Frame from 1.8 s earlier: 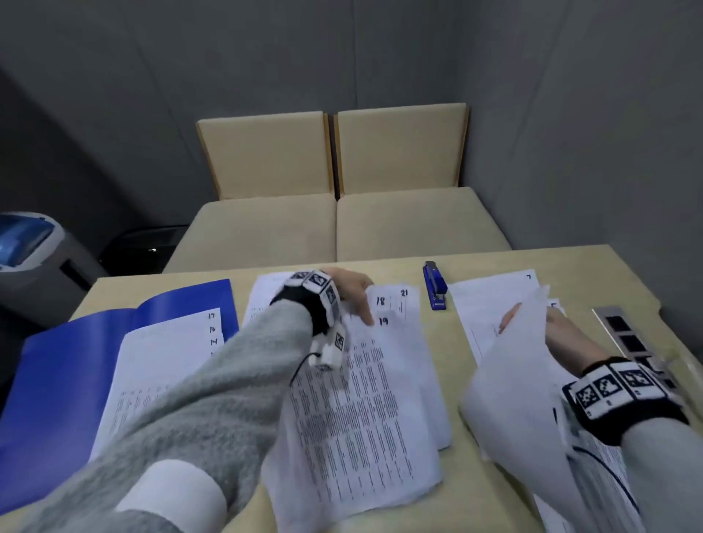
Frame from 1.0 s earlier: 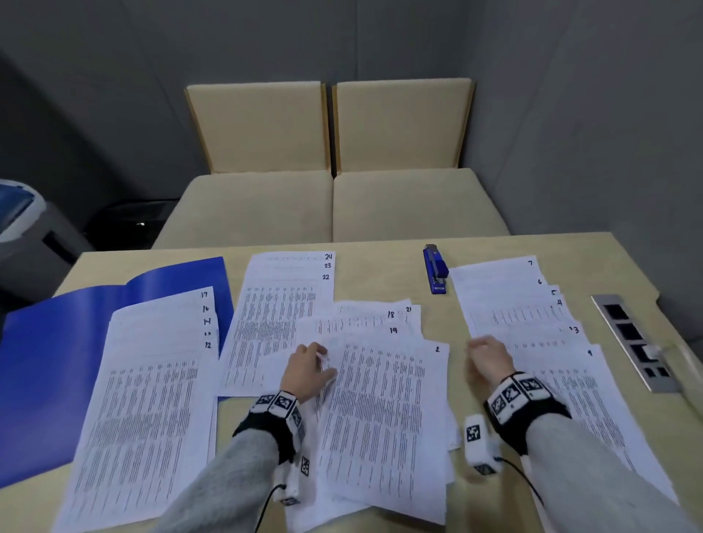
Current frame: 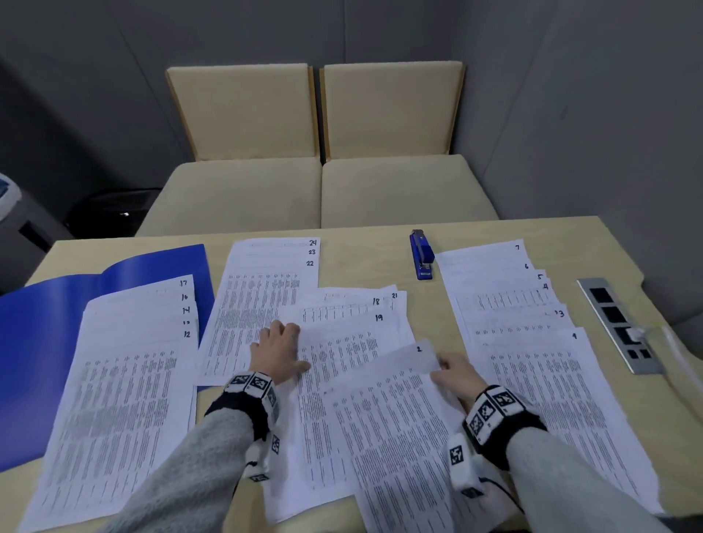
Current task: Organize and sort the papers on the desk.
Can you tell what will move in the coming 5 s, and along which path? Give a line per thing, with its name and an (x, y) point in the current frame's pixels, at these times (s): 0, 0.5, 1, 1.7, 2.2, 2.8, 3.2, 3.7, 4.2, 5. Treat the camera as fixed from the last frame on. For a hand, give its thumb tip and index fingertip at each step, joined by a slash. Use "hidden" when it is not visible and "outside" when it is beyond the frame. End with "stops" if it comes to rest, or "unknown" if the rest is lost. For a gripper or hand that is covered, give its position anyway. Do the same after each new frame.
printed sheet numbered 2: (409, 445) (413, 439) (438, 403) (457, 349) (483, 285) (512, 292) (541, 369) (521, 334) stops
printed sheet numbered 1: (566, 412) (566, 412) (566, 412) (566, 412) (568, 415) (615, 437) (585, 443) (558, 421) (566, 408) (566, 408)
printed sheets numbered 19 and 20: (324, 379) (323, 374) (322, 417) (322, 417) (322, 417) (322, 417) (322, 417) (322, 417) (358, 398) (359, 413)
left hand: (310, 361)/(296, 328) (305, 345)/(303, 338) (389, 331)/(390, 330) (400, 293)/(397, 295) (403, 241)/(399, 241) (440, 249)/(439, 244) (503, 321)/(501, 327) (446, 304)/(452, 299) (346, 337)/(338, 317) (309, 310)/(306, 297)
right hand: (437, 379)/(422, 370) (432, 374)/(427, 372) (477, 344)/(471, 336) (530, 369)/(516, 336) (526, 369)/(517, 335) (586, 348)/(581, 350) (558, 364)/(545, 354) (516, 345)/(505, 334) (401, 359)/(399, 348) (401, 348)/(413, 352)

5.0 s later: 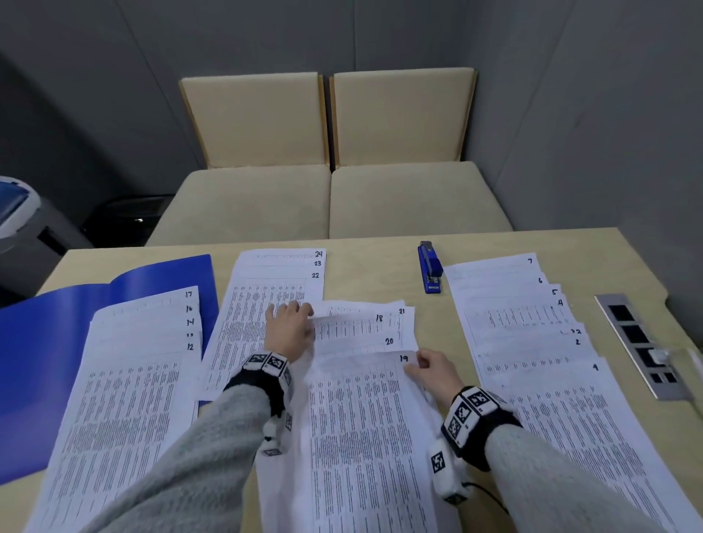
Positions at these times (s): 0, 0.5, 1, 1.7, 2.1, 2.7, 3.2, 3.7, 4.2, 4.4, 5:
printed sheet numbered 18: (346, 327) (310, 323) (307, 399) (363, 450) (360, 453) (356, 452) (354, 451) (348, 453) (346, 460) (351, 459) (326, 421)
printed sheets numbered 19 and 20: (362, 434) (355, 438) (402, 448) (363, 355) (357, 356) (353, 353) (352, 353) (351, 352) (348, 353) (348, 353) (330, 325)
left hand: (312, 325)/(310, 311) (266, 282)/(274, 281) (269, 298)/(268, 307) (328, 365)/(330, 367) (293, 359)/(301, 338) (293, 355)/(300, 334) (300, 347)/(298, 354) (304, 347)/(296, 353) (298, 346)/(296, 350) (309, 391)/(290, 372) (281, 369)/(268, 345)
right hand: (407, 366)/(419, 371) (407, 366)/(406, 370) (416, 365)/(419, 368) (407, 374)/(407, 366) (408, 374)/(406, 373) (402, 376)/(408, 357) (402, 373)/(410, 356) (400, 376)/(412, 352) (392, 379)/(407, 373) (395, 379)/(410, 372) (381, 374)/(375, 361)

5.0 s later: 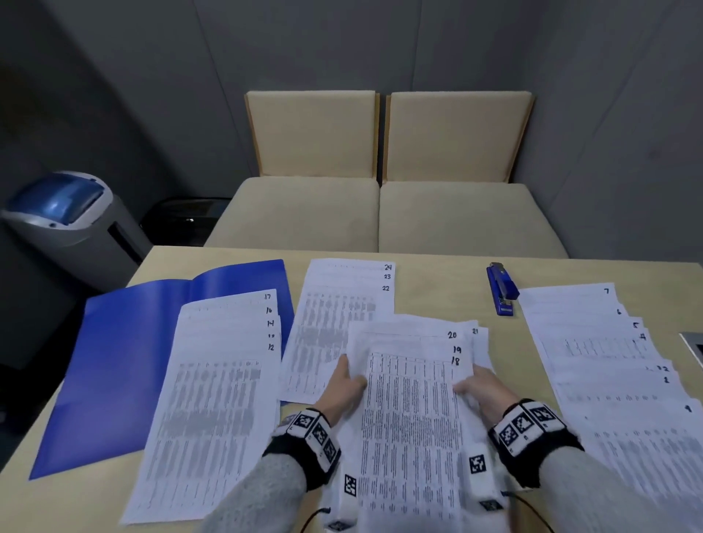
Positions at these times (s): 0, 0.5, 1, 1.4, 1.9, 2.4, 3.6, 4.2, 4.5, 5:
printed sheet numbered 18: (409, 434) (386, 278) (291, 261) (240, 279) (232, 287) stops
printed sheets numbered 19 and 20: (409, 339) (423, 200) (316, 204) (246, 252) (237, 267) stops
printed sheet numbered 15: hidden (418, 421) (418, 421) (418, 421) (418, 421) (410, 430) (463, 464) (459, 459) stops
printed sheets numbered 9 and 10: hidden hidden hidden hidden hidden hidden (416, 380) (412, 373) (417, 373) (395, 437)
printed sheets numbered 12 to 14: (207, 423) (207, 423) (224, 386) (224, 386) (211, 403) stops
left hand: (362, 378)/(346, 353) (236, 296)/(246, 272) (243, 290)/(250, 292) (249, 292)/(254, 295) (249, 300)/(257, 282) (340, 330)/(310, 309) (390, 376)/(395, 363) (394, 366)/(390, 363) (396, 344)/(387, 364) (355, 339)/(367, 317)
right hand: (458, 393)/(450, 379) (439, 259)/(445, 255) (338, 246)/(345, 243) (284, 286)/(280, 276) (297, 274)/(297, 271) (446, 387)/(480, 381) (496, 416)/(492, 404) (490, 407)/(486, 400) (484, 407)/(479, 398) (497, 403)/(481, 393)

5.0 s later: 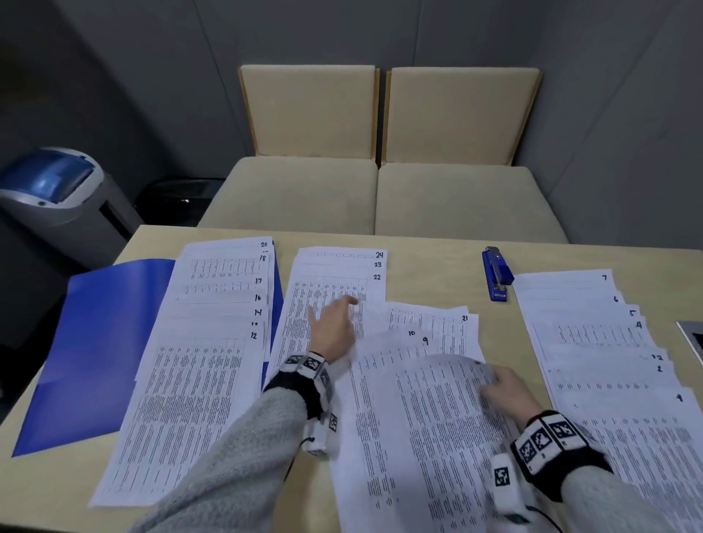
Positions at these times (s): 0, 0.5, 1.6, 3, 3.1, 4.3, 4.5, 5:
printed sheet numbered 15: (445, 440) (432, 323) (240, 336) (213, 312) stops
printed sheets numbered 9 and 10: (373, 418) (373, 418) (373, 418) (387, 431) (391, 434) (419, 429) (438, 422) (464, 427)
left hand: (342, 323)/(355, 301) (236, 311)/(243, 303) (205, 322)/(222, 322) (366, 357)/(364, 356) (366, 360)/(368, 352) (376, 354)/(373, 348) (385, 352)/(377, 347) (398, 358)/(397, 355)
right hand: (485, 389)/(470, 378) (478, 300)/(476, 289) (259, 339)/(252, 339) (432, 363)/(442, 370) (435, 364)/(446, 372) (448, 380)/(451, 379) (449, 371)/(455, 369) (455, 371)/(460, 369)

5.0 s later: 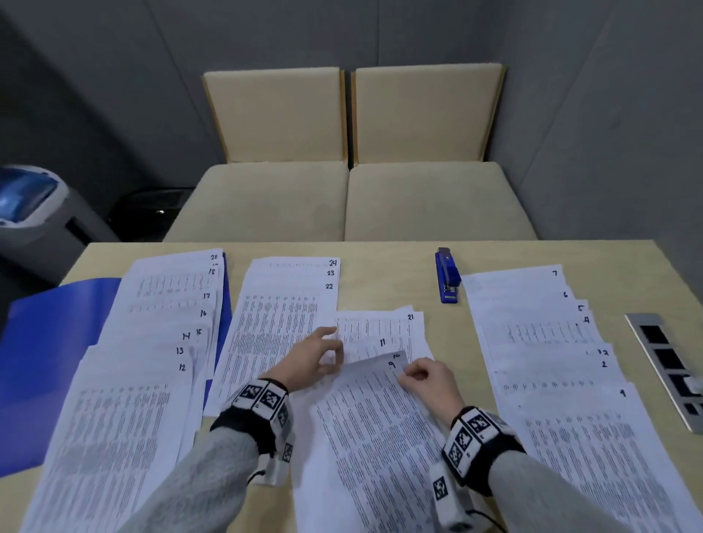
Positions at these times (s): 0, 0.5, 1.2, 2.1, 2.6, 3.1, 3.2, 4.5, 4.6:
printed sheets numbered 9 and 10: (373, 445) (376, 453) (388, 448) (391, 451) (392, 447) (398, 442) (400, 443) (401, 356) (403, 355)
printed sheet numbered 8: hidden hidden (397, 320) (390, 330) (385, 319) (330, 182) (321, 217) (388, 453) (389, 452)
left hand: (340, 369)/(338, 366) (342, 354)/(336, 361) (345, 340)/(355, 331) (362, 337)/(362, 316) (360, 326)/(370, 316) (231, 148)/(241, 157) (239, 170)/(245, 182) (378, 373)/(382, 361) (377, 373)/(381, 361)
right hand: (399, 378)/(403, 376) (399, 386)/(402, 384) (417, 391)/(421, 390) (417, 389)/(421, 387) (418, 387)/(420, 384) (425, 377)/(429, 375) (427, 373)/(431, 372) (429, 358)/(422, 354) (427, 373)/(428, 355)

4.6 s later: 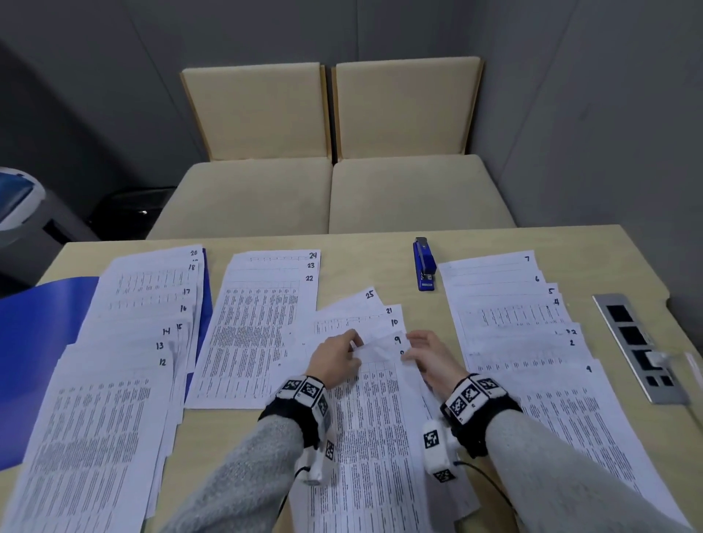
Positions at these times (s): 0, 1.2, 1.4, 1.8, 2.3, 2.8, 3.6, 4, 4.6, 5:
printed sheets numbered 9 and 10: (379, 341) (394, 240) (371, 162) (411, 127) (443, 91) (469, 197) (480, 240) stops
printed sheet numbered 8: (368, 434) (362, 324) (368, 262) (411, 216) (438, 168) (473, 255) (487, 267) stops
left hand: (355, 359)/(360, 348) (330, 287)/(338, 284) (330, 237)/(328, 215) (374, 198)/(376, 175) (411, 169)/(398, 158) (449, 259)/(445, 245) (457, 258)/(450, 283) (419, 302)/(427, 305) (334, 367)/(322, 349) (328, 345)/(325, 339)
right hand: (403, 357)/(405, 340) (492, 288)/(479, 270) (494, 276)/(477, 253) (494, 270)/(478, 251) (514, 270)/(510, 266) (529, 271)/(524, 270) (513, 279)/(509, 247) (455, 327)/(445, 323) (391, 392)/(406, 373) (389, 364)/(397, 370)

